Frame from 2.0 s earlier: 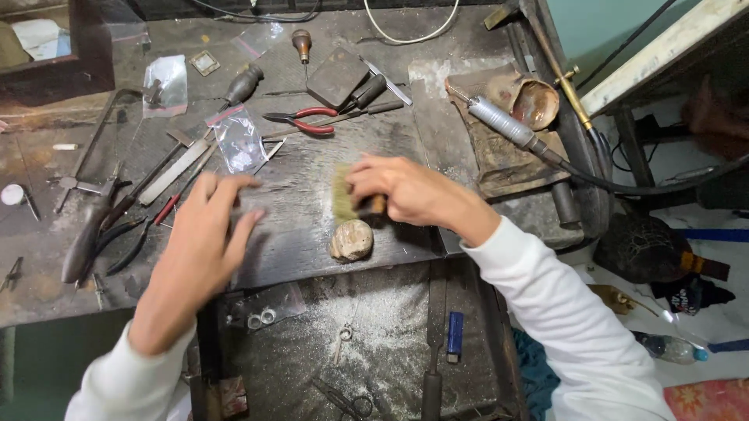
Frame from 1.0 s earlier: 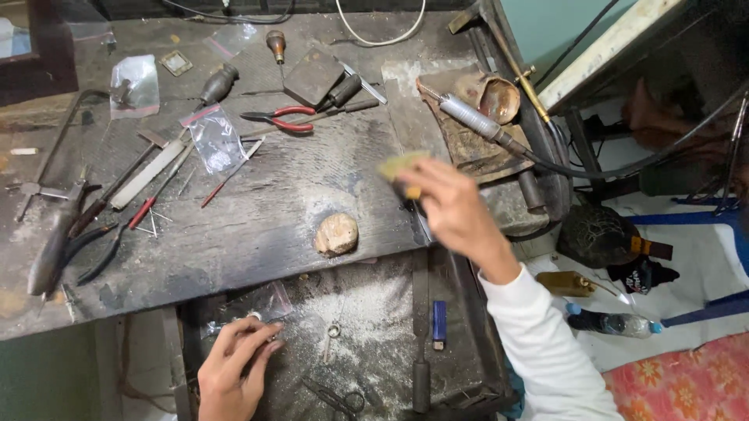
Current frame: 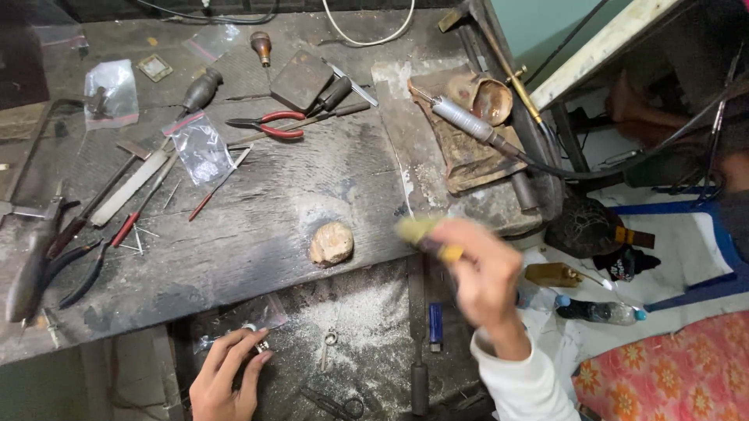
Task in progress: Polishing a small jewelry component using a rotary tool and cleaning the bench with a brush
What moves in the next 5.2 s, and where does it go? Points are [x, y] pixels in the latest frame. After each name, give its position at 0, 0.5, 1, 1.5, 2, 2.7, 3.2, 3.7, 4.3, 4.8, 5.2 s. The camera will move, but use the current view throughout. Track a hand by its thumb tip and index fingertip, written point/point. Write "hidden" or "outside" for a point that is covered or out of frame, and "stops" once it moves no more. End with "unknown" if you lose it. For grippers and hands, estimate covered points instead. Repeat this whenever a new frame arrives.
yellow-handled flat brush: [431, 239] [382, 155] [373, 159] [380, 246] [397, 229] [379, 184] [333, 227] [282, 276] [238, 240] [277, 315] [249, 248]
wide silver ring: [262, 346] [262, 343] [259, 346] [256, 346] [258, 347] [253, 350] [247, 351] [249, 351] [250, 350] [247, 357] [248, 358]
left hand: [264, 349]/[265, 333] [264, 346]/[265, 331] [260, 351]/[261, 335] [259, 351]/[261, 334] [261, 354]/[262, 335] [257, 357]/[256, 337] [253, 357]/[251, 337] [254, 358]/[254, 337] [254, 356]/[255, 335] [256, 359]/[251, 351] [257, 358]/[256, 350]
right hand: [450, 252]/[419, 228] [408, 161]/[380, 143] [393, 168]/[372, 151] [424, 250]/[379, 244] [432, 244]/[380, 222] [387, 197]/[384, 171] [282, 246]/[255, 198] [318, 306]/[260, 279] [271, 249]/[250, 243] [319, 293]/[271, 324] [287, 235]/[248, 254]

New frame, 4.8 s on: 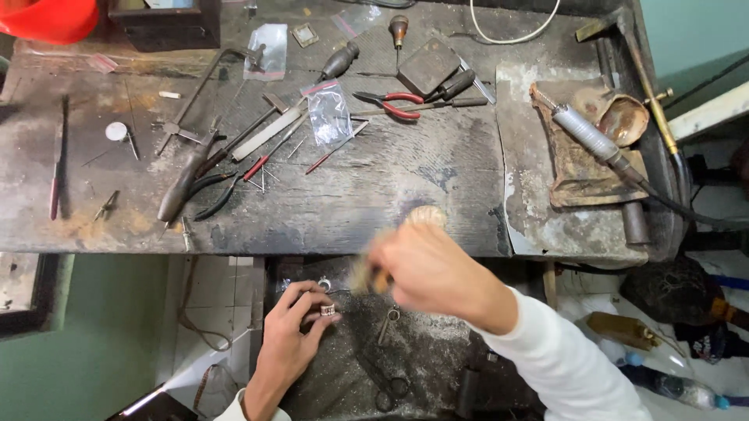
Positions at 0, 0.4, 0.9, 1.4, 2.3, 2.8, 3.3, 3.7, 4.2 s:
yellow-handled flat brush: [371, 276] [359, 211] [369, 233] [423, 224] [461, 265] [425, 191] [386, 234] [359, 263] [240, 263]
right hand: [414, 266]/[363, 284] [395, 207]/[355, 216] [396, 241]/[368, 223] [454, 233]/[417, 218] [482, 292]/[453, 263] [449, 194]/[435, 133] [413, 247]/[360, 214] [405, 258]/[370, 261] [284, 244]/[221, 269]

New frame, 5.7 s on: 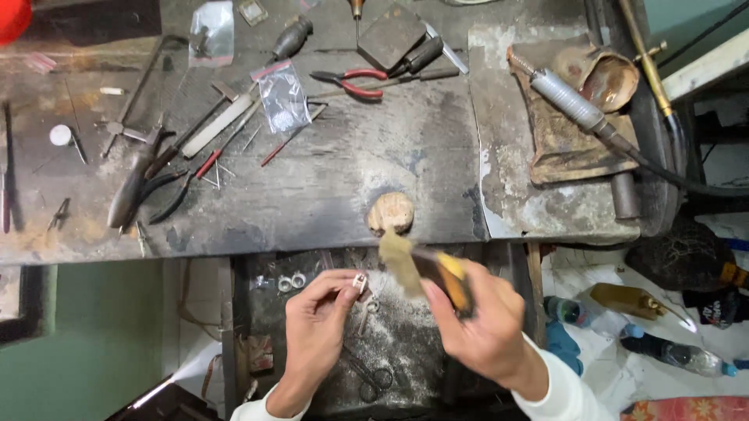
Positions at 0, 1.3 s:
yellow-handled flat brush: [428, 272] [467, 181]
wide silver ring: [359, 282] [328, 207]
right hand: [428, 287]/[442, 260] [490, 296]/[471, 281]

